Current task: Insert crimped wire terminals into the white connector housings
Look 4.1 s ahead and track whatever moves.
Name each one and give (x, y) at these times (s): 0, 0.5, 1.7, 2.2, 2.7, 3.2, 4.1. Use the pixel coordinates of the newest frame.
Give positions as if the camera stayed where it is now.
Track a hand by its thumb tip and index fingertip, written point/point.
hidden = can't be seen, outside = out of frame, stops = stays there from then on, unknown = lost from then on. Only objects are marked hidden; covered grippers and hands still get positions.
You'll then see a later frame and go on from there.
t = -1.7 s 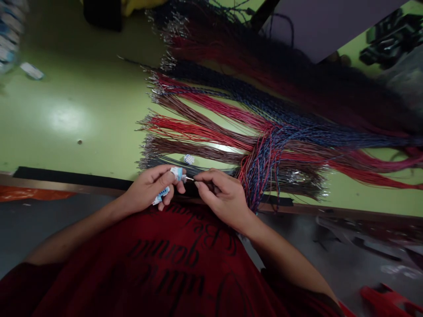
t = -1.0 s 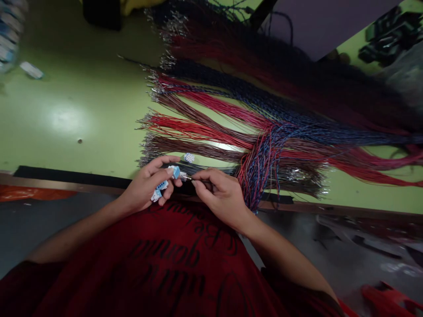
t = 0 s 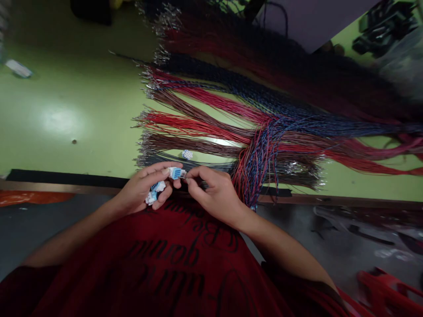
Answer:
bunch of white and blue connector housings: (166, 182) (167, 182) (166, 188) (165, 187) (164, 189) (163, 186) (156, 177)
left hand: (174, 170)/(182, 167) (178, 172)/(179, 171) (178, 177)/(180, 177) (177, 176)/(179, 172) (177, 176)/(175, 168) (176, 173)/(176, 161) (168, 166)/(165, 162)
right hand: (190, 178)/(186, 183) (189, 178)/(187, 184) (185, 180)/(182, 188) (207, 164)/(202, 167) (204, 174)/(202, 175) (212, 163)/(210, 167) (295, 160)/(298, 167)

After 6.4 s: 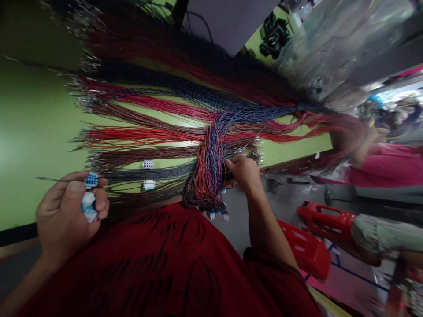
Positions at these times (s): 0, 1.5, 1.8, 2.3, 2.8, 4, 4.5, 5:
bunch of white and blue connector housings: hidden (113, 198) (107, 201) (109, 198) (120, 196) (122, 195) (124, 191) (128, 190)
dark wire with crimped terminals: (226, 164) (242, 150) (136, 184) (169, 164) (143, 175) (143, 183) stops
right hand: (226, 161)/(228, 168) (243, 152)/(239, 152) (138, 194)/(129, 185) (164, 166)/(162, 165) (148, 175)/(145, 179) (149, 182)/(149, 193) (141, 184)/(146, 191) (142, 186)/(147, 191)

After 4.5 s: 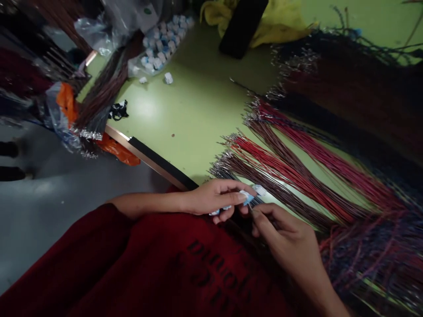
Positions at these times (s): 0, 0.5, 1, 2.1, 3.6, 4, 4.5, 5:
bunch of white and blue connector housings: (235, 203) (236, 204) (233, 205) (232, 209) (222, 206) (233, 197) stops
dark wire with crimped terminals: (251, 210) (250, 209) (253, 210) (250, 210) (259, 198) (261, 198) (261, 199) (258, 202)
left hand: (250, 197)/(259, 197) (249, 200)/(262, 196) (250, 200)/(254, 196) (251, 205)/(251, 202) (248, 200)/(243, 186) (252, 191)/(250, 189) (251, 189)/(252, 188) (256, 191)/(252, 189)
right hand: (252, 210)/(249, 220) (250, 212)/(247, 219) (256, 211)/(250, 219) (254, 213)/(244, 219) (264, 201)/(260, 203) (267, 200)/(260, 200) (268, 200)/(260, 206) (265, 204)/(258, 211)

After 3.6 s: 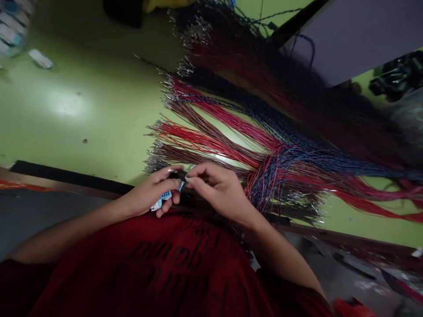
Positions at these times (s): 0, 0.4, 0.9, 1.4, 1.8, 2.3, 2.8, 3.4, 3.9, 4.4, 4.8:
bunch of white and blue connector housings: (167, 195) (170, 184) (168, 184) (171, 184) (171, 185) (172, 185) (172, 184) (173, 185) (176, 177) (174, 174) (179, 177)
red wire with crimped terminals: hidden hidden hidden hidden hidden hidden hidden hidden hidden (245, 162) (216, 158)
left hand: (183, 181)/(183, 166) (182, 172)/(184, 168) (180, 171)/(184, 168) (184, 171)/(185, 169) (183, 172)/(185, 168) (185, 173)/(185, 169) (185, 172)/(183, 168) (190, 176)/(185, 172) (192, 166)/(187, 164) (187, 162)/(185, 160) (193, 164)/(191, 162)
right hand: (190, 179)/(188, 182) (197, 174)/(193, 176) (196, 175)/(192, 183) (195, 179)/(191, 188) (196, 179)/(192, 187) (194, 181)/(191, 190) (195, 179)/(193, 188) (190, 179)/(188, 187) (207, 161)/(204, 168) (247, 159)/(245, 161) (221, 159)/(214, 156)

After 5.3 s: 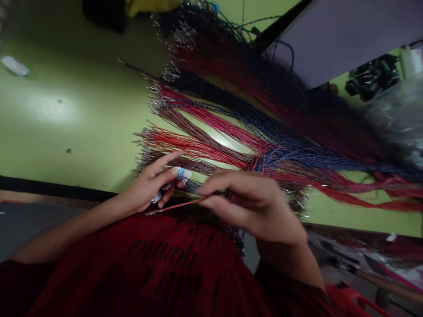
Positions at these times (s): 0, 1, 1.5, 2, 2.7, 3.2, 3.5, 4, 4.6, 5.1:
bunch of white and blue connector housings: (171, 183) (163, 182) (163, 182) (164, 182) (167, 183) (170, 173) (167, 173) (168, 168) stops
red wire with crimped terminals: (192, 203) (184, 174) (182, 175) (181, 176) (182, 175) (211, 187) (211, 187) hidden hidden hidden
reddish-brown wire with crimped terminals: hidden hidden hidden hidden hidden (208, 140) (221, 147) (193, 155) (189, 159) (185, 159)
left hand: (182, 169)/(182, 156) (174, 167)/(177, 164) (176, 168)/(178, 165) (177, 170)/(177, 167) (184, 172)/(179, 169) (182, 160)/(180, 159) (180, 159)/(180, 158) (181, 155)/(181, 154) (179, 155)/(182, 150) (183, 157)/(183, 153)
right hand: (208, 196)/(206, 198) (188, 173)/(185, 180) (185, 175)/(184, 183) (185, 177)/(184, 185) (184, 176)/(184, 182) (211, 141)/(206, 147) (226, 145)/(223, 146) (193, 155)/(192, 158) (193, 161)/(188, 165) (188, 163)/(185, 169)

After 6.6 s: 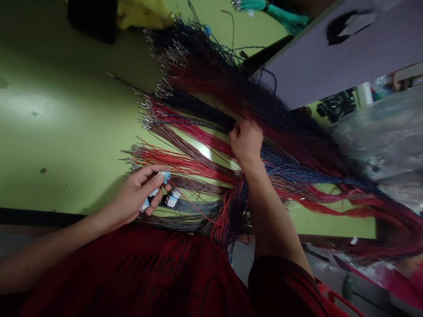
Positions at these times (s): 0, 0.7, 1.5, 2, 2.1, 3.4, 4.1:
bunch of white and blue connector housings: (156, 187) (157, 187) (152, 199) (155, 192) (155, 195) (159, 192) (160, 194)
blue and black twisted wire: (233, 129) (223, 132) (163, 184) (198, 185) (194, 187) (181, 184) (177, 183)
left hand: (169, 174)/(169, 170) (169, 174)/(169, 170) (176, 183)/(172, 178) (169, 175)/(172, 174) (170, 177)/(172, 178) (173, 180)/(174, 172) (177, 181)/(172, 180)
right hand: (238, 130)/(234, 128) (227, 138)/(221, 137) (170, 181)/(160, 182) (187, 184)/(185, 185) (186, 186)/(182, 187) (182, 185)/(176, 189) (177, 185)/(175, 189)

